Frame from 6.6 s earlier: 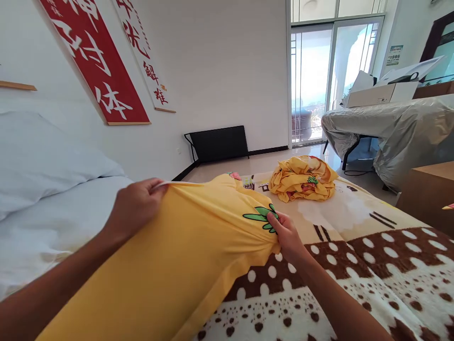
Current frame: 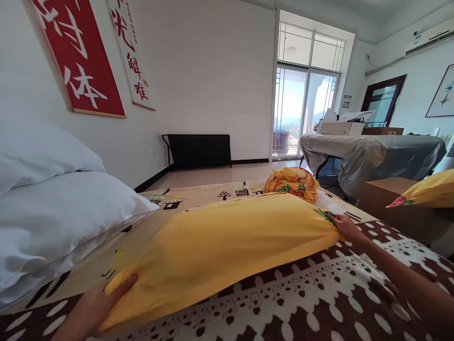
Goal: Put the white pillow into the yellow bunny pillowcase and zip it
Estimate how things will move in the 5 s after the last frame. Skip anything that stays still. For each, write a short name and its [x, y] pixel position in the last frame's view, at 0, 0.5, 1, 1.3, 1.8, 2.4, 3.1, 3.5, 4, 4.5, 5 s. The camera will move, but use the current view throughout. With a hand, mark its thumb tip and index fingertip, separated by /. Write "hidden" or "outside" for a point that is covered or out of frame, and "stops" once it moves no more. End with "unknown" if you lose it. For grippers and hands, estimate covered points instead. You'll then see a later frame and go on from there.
pillow in yellow pillowcase: [223, 246] [236, 250] [238, 247] [243, 247] [238, 194] [235, 198] [241, 199] [243, 199] [243, 197] stops
left hand: [143, 272]/[134, 289] [180, 229]/[174, 222] [194, 216]/[192, 219] [186, 217]/[184, 220] [182, 215]/[183, 211] [195, 216]/[196, 223] [195, 222]/[195, 228] [193, 222]/[193, 229] [196, 219]/[197, 225] [195, 217]/[195, 221] [189, 225]/[192, 224]
right hand: [322, 217]/[326, 227] [288, 202]/[288, 195] [281, 199]/[280, 200] [290, 200]/[286, 200] [310, 196]/[309, 197] [215, 223]/[216, 229] [194, 234]/[190, 233] [194, 239]/[189, 235] [196, 230]/[193, 235] [205, 223]/[198, 228] [202, 226]/[195, 231]

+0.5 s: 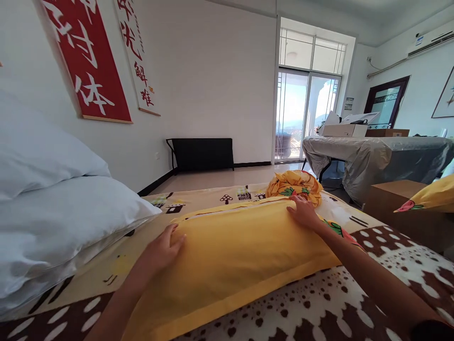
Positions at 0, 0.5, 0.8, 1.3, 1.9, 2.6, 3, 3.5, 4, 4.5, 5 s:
pillow in yellow pillowcase: [238, 256] [240, 253] [244, 253] [239, 198] [237, 202] [243, 203] [245, 203] [245, 201] [245, 199] stops
left hand: [181, 234]/[176, 227] [195, 221]/[193, 223] [187, 222]/[185, 225] [183, 220]/[184, 216] [197, 221]/[197, 228] [196, 227]/[196, 234] [194, 227]/[194, 235] [197, 224]/[199, 230] [196, 222]/[197, 226] [190, 230]/[193, 229] [188, 223]/[189, 224]
right hand: [291, 206]/[290, 199] [284, 203]/[283, 204] [292, 204]/[289, 203] [314, 200]/[312, 201] [216, 229]/[217, 235] [195, 239]/[191, 239] [195, 245]/[190, 241] [197, 235]/[194, 240] [206, 228]/[200, 233] [204, 231]/[196, 236] [208, 228]/[199, 224]

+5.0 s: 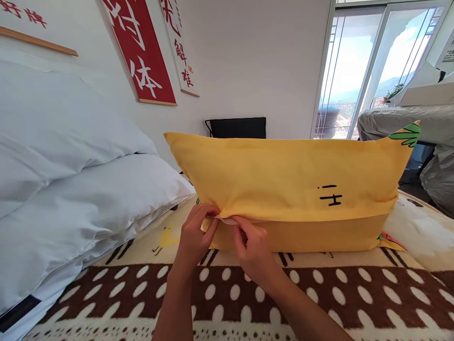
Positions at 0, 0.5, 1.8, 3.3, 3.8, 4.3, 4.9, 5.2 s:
pillow in yellow pillowcase: [291, 192] [290, 193] [290, 194] [285, 193] [286, 193] [282, 196] [284, 202] [288, 197]
left hand: [216, 217]/[218, 217] [216, 218]/[221, 213] [229, 221]/[233, 221] [211, 214]/[214, 216] [234, 217]/[239, 214] [233, 214]/[235, 223] [235, 213]/[235, 220] [240, 214]/[243, 216]
right hand: [239, 229]/[229, 221] [239, 228]/[228, 222] [240, 227]/[236, 231] [252, 218]/[247, 220] [251, 223]/[246, 229] [246, 223]/[242, 223] [314, 228]/[309, 235] [331, 220]/[329, 227]

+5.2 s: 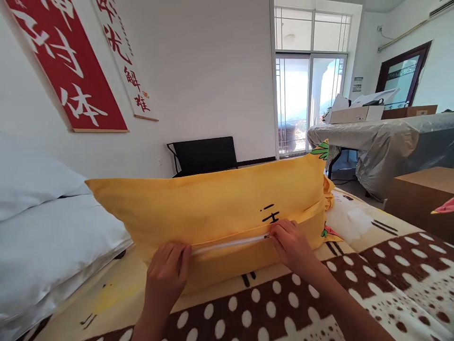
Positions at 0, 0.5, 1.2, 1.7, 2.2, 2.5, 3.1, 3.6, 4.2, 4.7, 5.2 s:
pillow in yellow pillowcase: [234, 223] [232, 221] [227, 224] [226, 224] [223, 224] [223, 223] stops
left hand: [187, 251]/[189, 254] [257, 230]/[259, 230] [264, 228]/[265, 237] [259, 224]/[260, 231] [259, 225]/[260, 231] [258, 224]/[258, 231] [260, 228]/[263, 234] [268, 238]/[269, 247] [268, 233]/[269, 243] [269, 234]/[269, 244] [275, 237]/[275, 246]
right hand: [272, 235]/[271, 242] [274, 235]/[273, 242] [269, 238]/[268, 242] [286, 226]/[286, 233] [304, 214]/[307, 220] [314, 211]/[316, 215] [306, 207]/[313, 202] [316, 209]/[317, 206] [311, 210]/[310, 206] [314, 208]/[312, 207] [322, 210]/[320, 204]

